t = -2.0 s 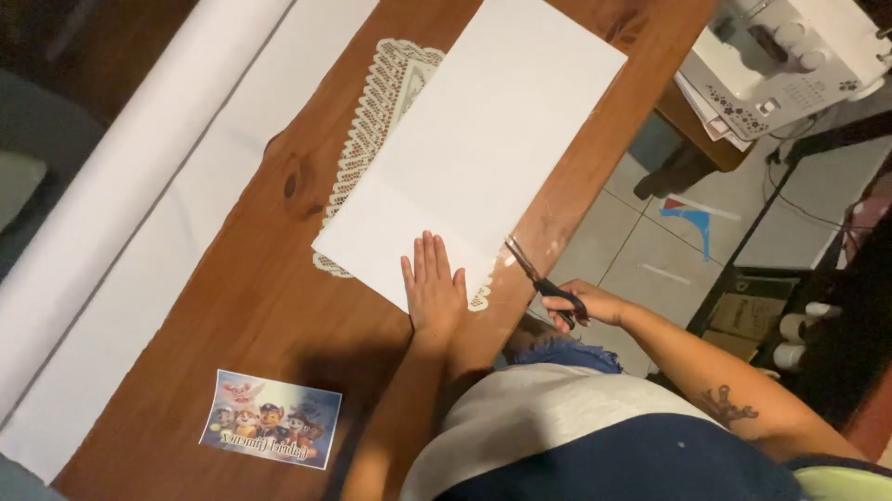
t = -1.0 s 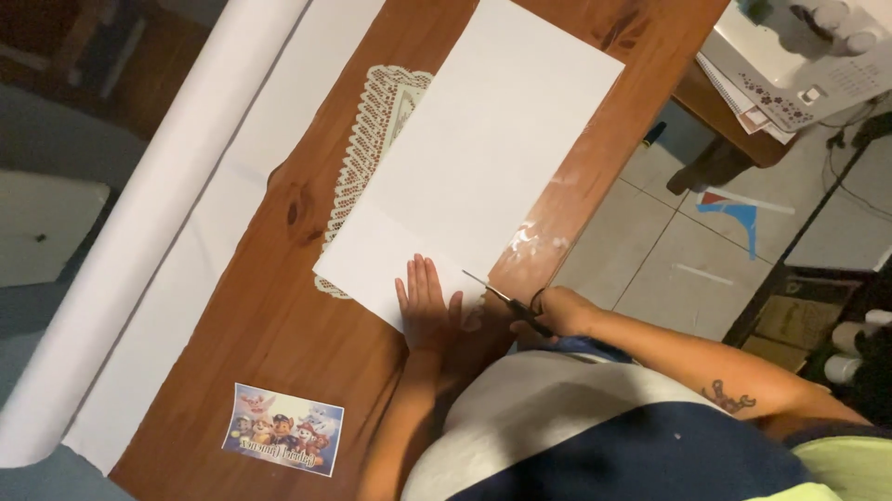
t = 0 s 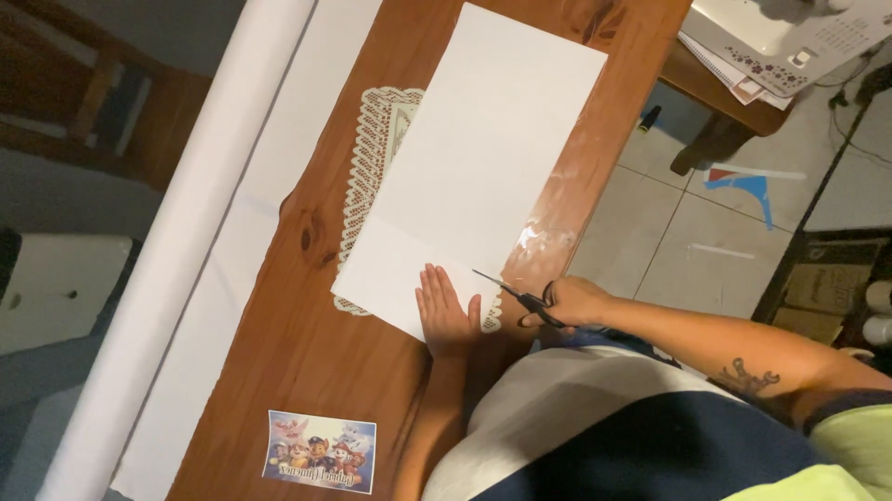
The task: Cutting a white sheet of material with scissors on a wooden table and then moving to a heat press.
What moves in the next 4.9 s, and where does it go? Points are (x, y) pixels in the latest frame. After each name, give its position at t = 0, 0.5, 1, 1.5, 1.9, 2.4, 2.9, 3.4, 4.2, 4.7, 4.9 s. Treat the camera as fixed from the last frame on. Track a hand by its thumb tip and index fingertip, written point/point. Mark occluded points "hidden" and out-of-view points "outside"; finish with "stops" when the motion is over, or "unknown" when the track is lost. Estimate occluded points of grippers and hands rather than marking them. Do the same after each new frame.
black-handled scissors: (521, 296) (509, 291) (502, 287) (497, 284) (491, 281) (476, 276) (467, 272) (464, 272) (442, 263) (431, 256) (433, 255)
left hand: (480, 295)/(440, 269) (478, 294)/(439, 269) (479, 295)/(439, 270) (480, 296)/(439, 270) (480, 296)/(439, 271) (478, 295)/(438, 271) (480, 294)/(440, 270) (518, 308)/(497, 295) (520, 305)/(493, 296) (517, 308)/(494, 289) (520, 305)/(494, 285)
right hand: (533, 320)/(552, 330) (525, 313)/(543, 327) (517, 306)/(533, 323) (510, 304)/(527, 319) (499, 307)/(517, 313) (481, 308)/(501, 310) (475, 299)/(489, 301) (469, 294)/(483, 298) (441, 296)/(467, 294) (426, 293)/(460, 291) (432, 287)/(457, 285)

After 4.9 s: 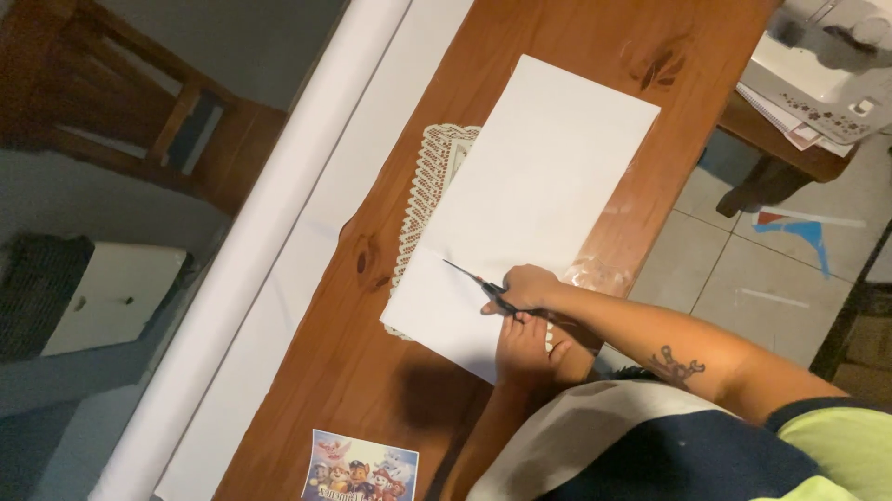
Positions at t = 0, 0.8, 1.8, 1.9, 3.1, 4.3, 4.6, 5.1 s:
black-handled scissors: (486, 285) (464, 276) (441, 263) (440, 263) (488, 301) (541, 221) (539, 223) (536, 230)
small white cut piece: hidden hidden hidden hidden (467, 347) (497, 266) (504, 259) (502, 260)
left hand: (571, 340)/(543, 319) (571, 344)/(540, 316) (568, 346)/(540, 323) (566, 347)/(539, 324) (410, 322)/(370, 310) (450, 243)/(437, 230) (448, 235)/(437, 226) (440, 231)/(434, 222)
right hand: (485, 317)/(508, 316) (460, 302)/(486, 305) (437, 288)/(462, 287) (438, 289)/(462, 287) (501, 312)/(497, 284) (547, 255)/(552, 236) (560, 246)/(558, 222) (565, 252)/(563, 237)

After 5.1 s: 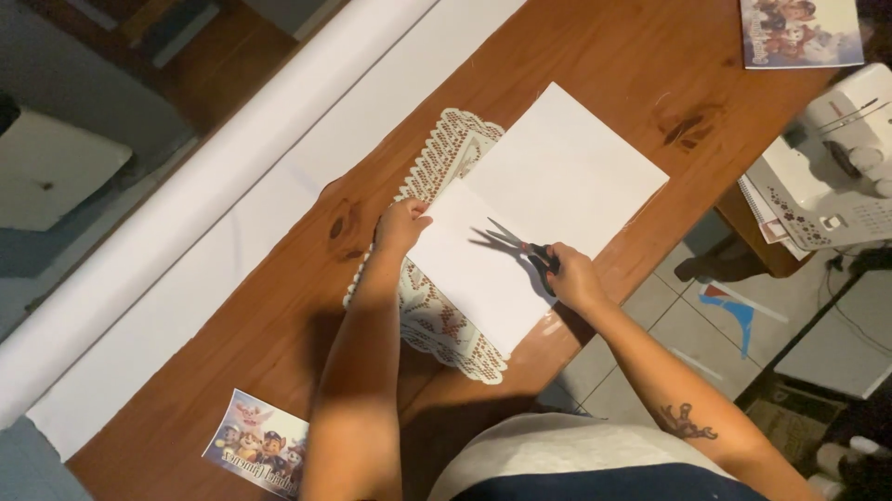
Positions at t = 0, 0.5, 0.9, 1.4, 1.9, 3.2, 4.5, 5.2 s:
black-handled scissors: (525, 248) (525, 256) (521, 260) (520, 263) (618, 306) (591, 347) (580, 332) (571, 320)
small white cut piece: (482, 267) (482, 266) (481, 268) (481, 268) (479, 266) (466, 280) stops
left hand: (430, 220)/(427, 209) (428, 219)/(422, 210) (427, 222)/(423, 212) (426, 221)/(421, 212) (517, 275)/(501, 244) (531, 315)/(505, 278) stops
right hand: (547, 278)/(549, 263) (548, 282)/(548, 269) (546, 284)/(545, 270) (545, 287)/(544, 271) (611, 335)/(628, 344) (590, 374)/(605, 382) (573, 358)/(599, 374) (569, 348)/(583, 360)

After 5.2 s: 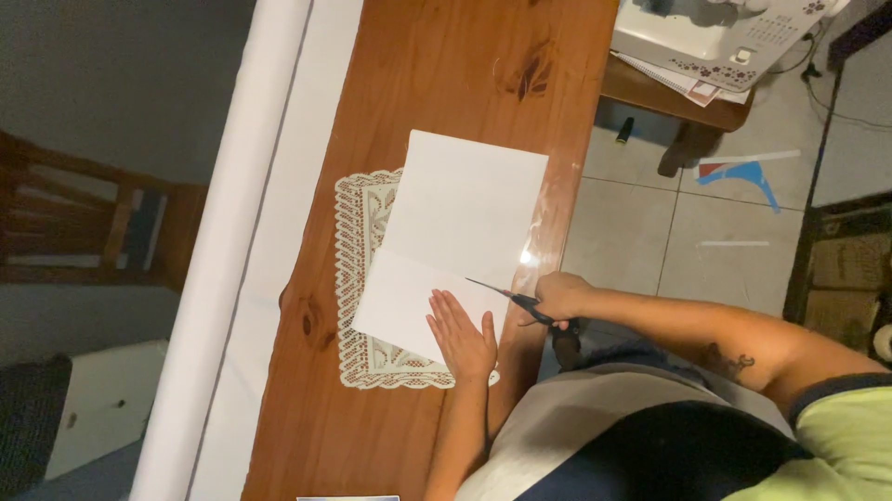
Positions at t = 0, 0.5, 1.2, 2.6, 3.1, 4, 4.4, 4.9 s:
black-handled scissors: (516, 298) (502, 294) (492, 291) (460, 287) (450, 283) (425, 277) (413, 273) (396, 270)
left hand: (490, 312)/(446, 293) (489, 313)/(444, 294) (489, 311)/(444, 294) (530, 315)/(505, 303) (532, 313)/(504, 302) (529, 316)/(500, 292) (529, 318)/(497, 296) (529, 320)/(499, 304)
right hand: (524, 323)/(546, 325) (511, 320)/(533, 325) (495, 321)/(524, 319) (466, 305)/(487, 310) (451, 316)/(480, 303) (424, 306)/(451, 298) (412, 300)/(439, 297) (396, 296)/(426, 290)

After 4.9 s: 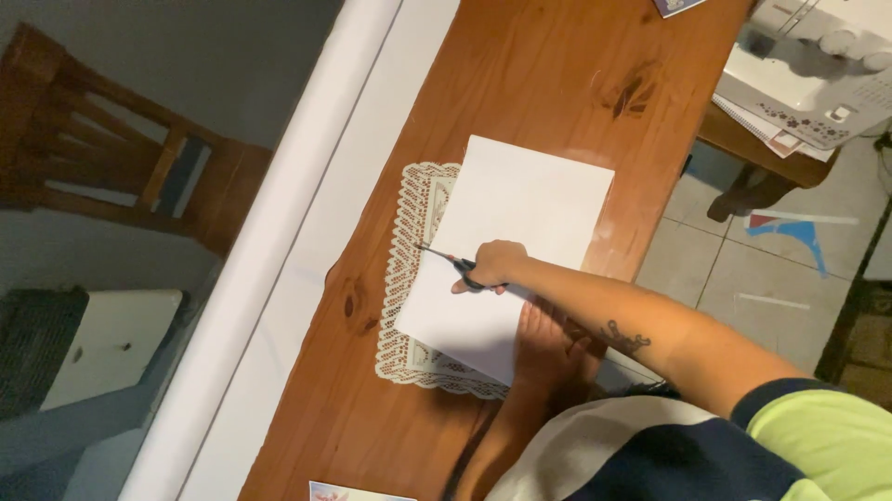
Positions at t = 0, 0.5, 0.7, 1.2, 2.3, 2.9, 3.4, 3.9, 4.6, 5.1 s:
black-handled scissors: (459, 264) (486, 251) (505, 286) (529, 280) (537, 344) (496, 353) (484, 359) (494, 343) (479, 357) (482, 372)
large white sheet: (527, 206) (527, 206) (523, 215) (522, 263) (530, 246) stops
small white cut piece: (471, 317) (453, 336) (428, 369) (419, 387) (425, 381) (419, 386) (415, 386) (418, 384) (423, 387) (434, 385)
left hand: (593, 341)/(559, 319) (564, 358)/(533, 315) (538, 381)/(506, 342) (519, 403)/(487, 370) (510, 403)/(492, 398) (487, 401)/(484, 403) (510, 399)/(490, 400) (487, 398)/(485, 398) (457, 385)/(475, 376) (418, 373)/(419, 370)
right hand: (454, 291)/(485, 291) (508, 265)/(511, 259) (540, 284)/(534, 277) (520, 300)/(538, 286) (538, 376)/(561, 363) (494, 387)/(503, 376) (494, 384)/(508, 376) (505, 365)/(514, 362) (489, 378)/(503, 375) (500, 385)/(506, 377)

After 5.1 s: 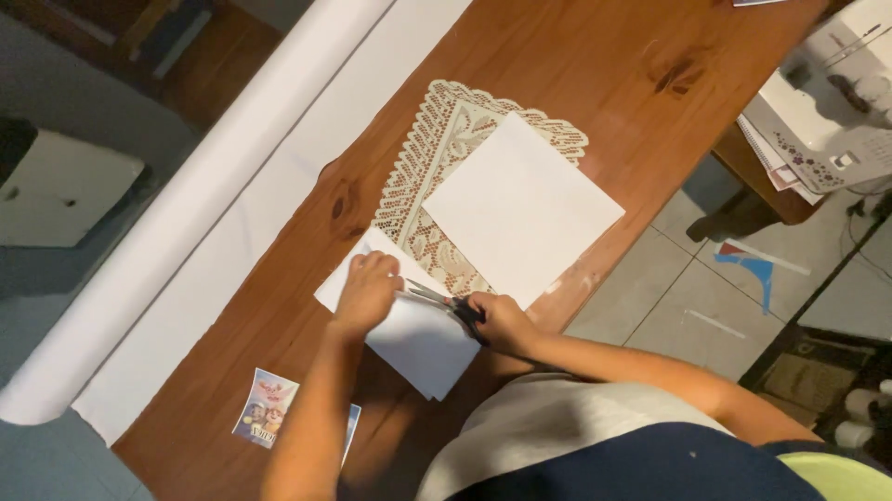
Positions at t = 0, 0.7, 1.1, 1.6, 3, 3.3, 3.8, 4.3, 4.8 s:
black-handled scissors: (456, 306) (559, 222) (559, 222) (562, 218) (573, 208) (571, 206) (584, 202) (658, 289) (632, 325)
small white cut piece: (404, 309) (503, 239) (505, 240) (508, 234) (511, 230) (508, 229) (512, 228) (501, 226) (493, 236)
left hand: (392, 293)/(394, 290) (471, 172)/(465, 166) (465, 167)/(463, 163) (464, 171)/(463, 164) (463, 171)/(461, 163) (461, 174)/(459, 164) (464, 172)/(454, 148) (553, 264)/(539, 227) (547, 274)/(531, 239)
right hand: (470, 322)/(478, 316) (568, 252)/(573, 247) (572, 250)/(575, 244) (573, 249)/(577, 239) (579, 236)/(584, 233) (578, 235)/(584, 232) (585, 232)/(595, 229) (643, 310)/(663, 317) (622, 348)/(645, 352)

